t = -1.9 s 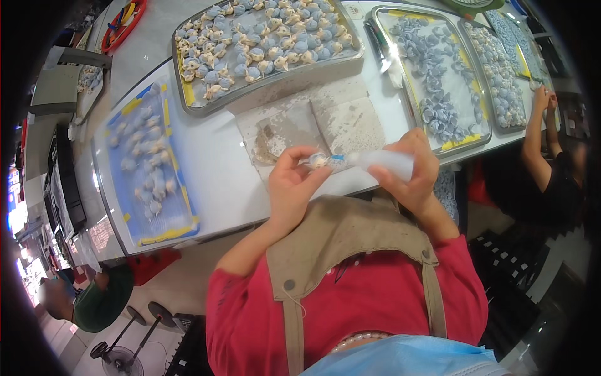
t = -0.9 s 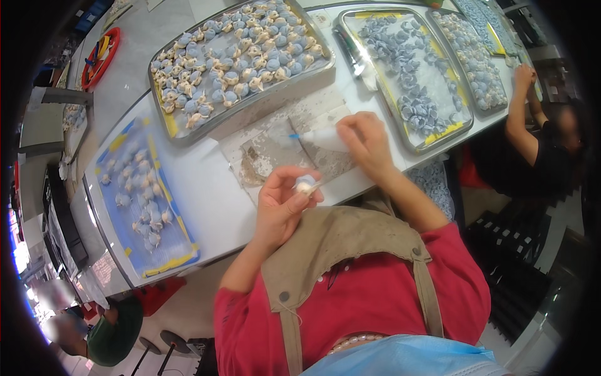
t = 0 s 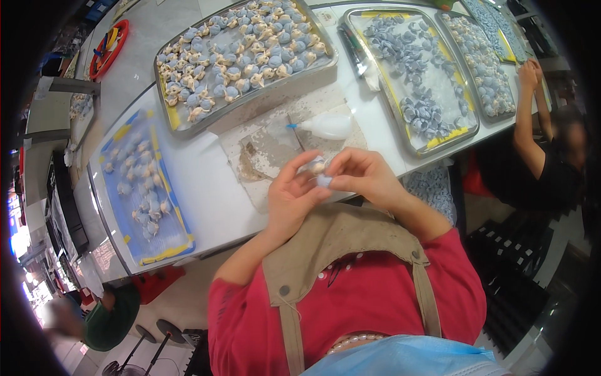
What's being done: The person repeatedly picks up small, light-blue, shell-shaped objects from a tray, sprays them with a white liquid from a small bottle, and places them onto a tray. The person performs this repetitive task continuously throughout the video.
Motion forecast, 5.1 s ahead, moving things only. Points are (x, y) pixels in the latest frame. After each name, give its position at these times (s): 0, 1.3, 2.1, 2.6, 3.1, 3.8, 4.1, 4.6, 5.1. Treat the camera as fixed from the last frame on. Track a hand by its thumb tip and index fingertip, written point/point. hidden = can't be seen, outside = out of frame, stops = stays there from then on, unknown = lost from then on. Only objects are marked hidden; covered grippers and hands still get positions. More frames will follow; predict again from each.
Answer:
small blue and cream doll head: (316, 166) (316, 170) (307, 176) (313, 182) (319, 185) (316, 193) (318, 192) hidden hidden
light-blue shell-shaped piece: (324, 180) (318, 170) (309, 178) (315, 188) (320, 190) (317, 196) (319, 196) hidden hidden
left hand: (327, 190)/(316, 152) (318, 180)/(313, 163) (317, 190)/(306, 158) (317, 200)/(313, 169) (325, 201)/(322, 173) (325, 205)/(322, 183) (321, 206)/(324, 185) (188, 178)/(178, 168) (196, 107)/(187, 97)
right hand: (334, 181)/(330, 172) (331, 179)/(327, 170) (323, 186)/(323, 174) (322, 200)/(311, 159) (326, 195)/(308, 167) (323, 199)/(309, 175) (321, 200)/(307, 175) (341, 145)/(336, 125) (351, 126)/(352, 106)

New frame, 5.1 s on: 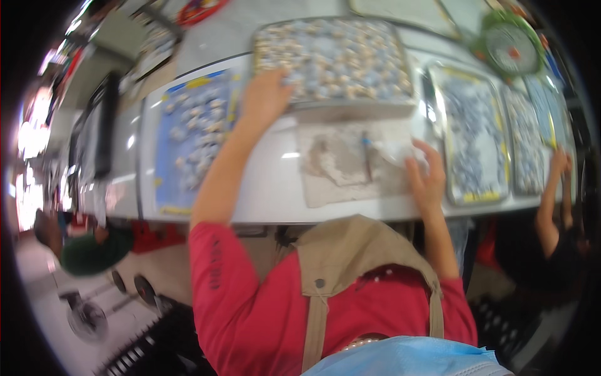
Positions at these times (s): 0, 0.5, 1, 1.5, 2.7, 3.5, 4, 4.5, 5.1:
white glue bottle with blue tip: (394, 152) (394, 152) (400, 160) (432, 189) (434, 201) (424, 200) (425, 198) (406, 159) (406, 153)
small blue and cream doll head: hidden hidden (338, 133) (372, 183) (372, 187) (369, 190) (370, 188) (364, 184) (373, 184)
left hand: (291, 87)/(285, 75) (306, 87)/(304, 76) (338, 137)/(337, 125) (372, 191)/(373, 171) (373, 196)/(372, 175) (371, 203)/(371, 180) (372, 197)/(370, 178) (362, 194)/(361, 172) (373, 193)/(372, 174)
right hand: (415, 162)/(421, 146) (412, 157)/(417, 142) (401, 169)/(410, 152) (424, 196)/(434, 183) (424, 205)/(438, 192) (408, 205)/(427, 194) (410, 203)/(428, 193) (411, 159)/(414, 156) (470, 142)/(472, 133)

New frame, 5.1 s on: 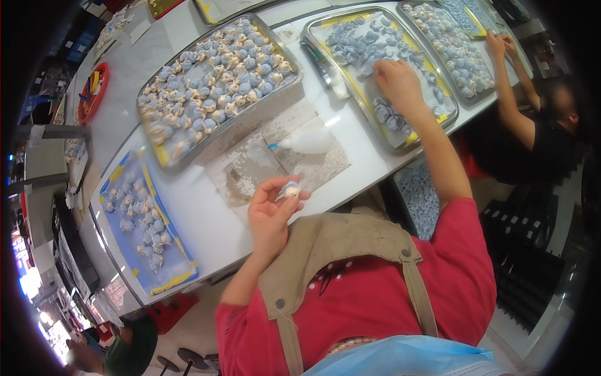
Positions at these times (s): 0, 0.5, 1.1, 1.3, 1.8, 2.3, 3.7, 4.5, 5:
small blue and cream doll head: (291, 190) (290, 181) (289, 179) (291, 178) (294, 185) (296, 188) (303, 196) (299, 207) hidden
light-blue shell-shaped piece: hidden (310, 182) (305, 182) (302, 182) (297, 184) (298, 186) (305, 198) (301, 207) hidden
light-blue shell-shaped piece: hidden (316, 170) (351, 113) (350, 121) stops
left hand: (295, 198)/(285, 180) (301, 196)/(285, 168) (299, 193)/(285, 167) (302, 195)/(286, 166) (302, 197)/(292, 171) (300, 196)/(293, 179) (304, 205)/(304, 182) (303, 216)/(301, 196) (143, 209)/(134, 201)
right hand: (380, 77)/(377, 67) (326, 159)/(319, 153) (363, 110)/(359, 104) (318, 175)/(311, 171) (310, 191)/(306, 181) (312, 192)/(309, 186) (312, 198)/(305, 174) (303, 213)/(286, 192) (334, 135)/(329, 125)

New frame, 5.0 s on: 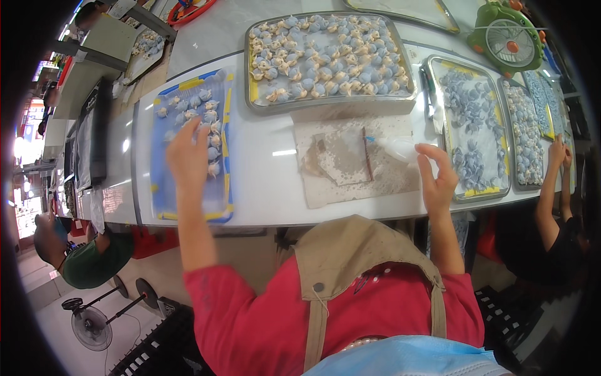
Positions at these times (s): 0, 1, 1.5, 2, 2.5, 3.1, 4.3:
white glue bottle with blue tip: (399, 149) (416, 160) (432, 198) (422, 201) (429, 200) (430, 199) (395, 149)
small blue and cream doll head: hidden (363, 173) (367, 184) stops
left hand: (206, 128)/(200, 116) (365, 185)/(366, 164) (370, 196)/(370, 173) stops
right hand: (421, 158)/(421, 148) (410, 168)/(416, 156) (417, 202)/(437, 188) (406, 204)/(427, 192) (412, 201)/(431, 192) (415, 199)/(433, 192) (432, 154)/(437, 150)

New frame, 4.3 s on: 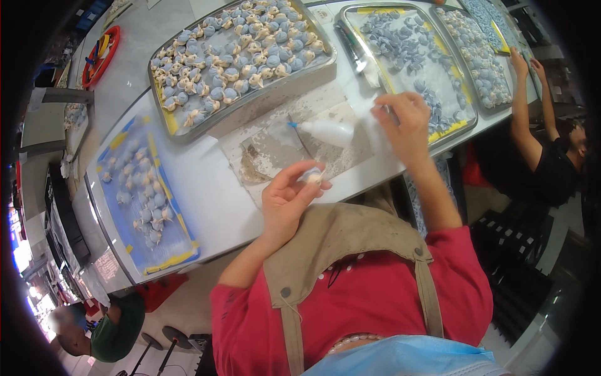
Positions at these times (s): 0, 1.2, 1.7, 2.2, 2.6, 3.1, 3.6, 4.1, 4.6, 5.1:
white glue bottle with blue tip: (330, 133) (330, 133) (330, 133) (330, 133) (330, 133) (330, 133) (328, 128) (373, 171) (359, 180) (365, 175)
light-blue shell-shaped piece: (383, 109) (320, 173) (331, 188) (334, 196) (237, 180) hidden hidden hidden hidden hidden
small blue and cream doll head: (313, 176) (316, 175) (329, 185) (332, 194) (237, 179) hidden hidden hidden hidden hidden
small blue and cream doll head: hidden hidden hidden hidden hidden (170, 105) (232, 146) (306, 178) stops
left hand: (316, 186)/(313, 162) (322, 184)/(319, 162) (329, 197)/(329, 172) (335, 206)/(340, 187) (243, 190)/(229, 176) (168, 114)/(167, 100) (233, 151)/(223, 124) (312, 189)/(302, 165) stops
right hand: (375, 113)/(378, 106) (336, 184)/(333, 178) (333, 204)/(316, 164) (337, 211)/(321, 178) (328, 169)/(322, 145) (351, 127)/(350, 117) (336, 139)/(338, 117) (365, 177)/(378, 156) (348, 186)/(365, 166) (354, 179)/(371, 163)

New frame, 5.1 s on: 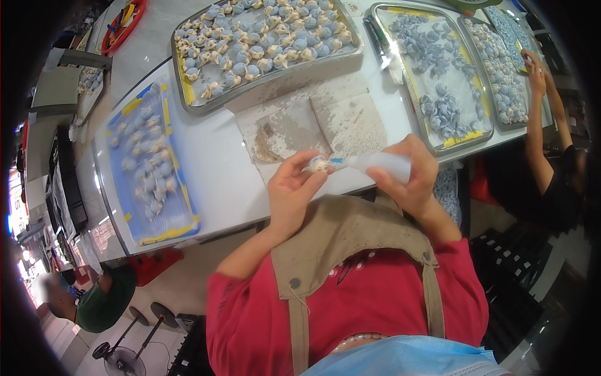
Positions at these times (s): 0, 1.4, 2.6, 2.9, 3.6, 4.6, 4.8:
white glue bottle with blue tip: (382, 165) (352, 116) stops
small blue and cream doll head: (318, 164) (330, 165) (328, 163) (327, 164) (324, 163) (330, 167) (331, 170)
light-blue shell-shaped piece: hidden (417, 63) (331, 162) (330, 163) (325, 163) (331, 172) (332, 174)
left hand: (322, 174)/(315, 151) (329, 175)/(328, 149) (333, 175)/(330, 149) (332, 174)/(330, 150) (329, 174)/(331, 150) (332, 185)/(332, 154) (333, 187)/(324, 147)
right hand: (370, 170)/(389, 156) (418, 73)/(415, 61) (347, 172)/(347, 165) (350, 172)/(348, 164) (344, 174)/(344, 157) (339, 178)/(330, 147) (342, 182)/(332, 148)

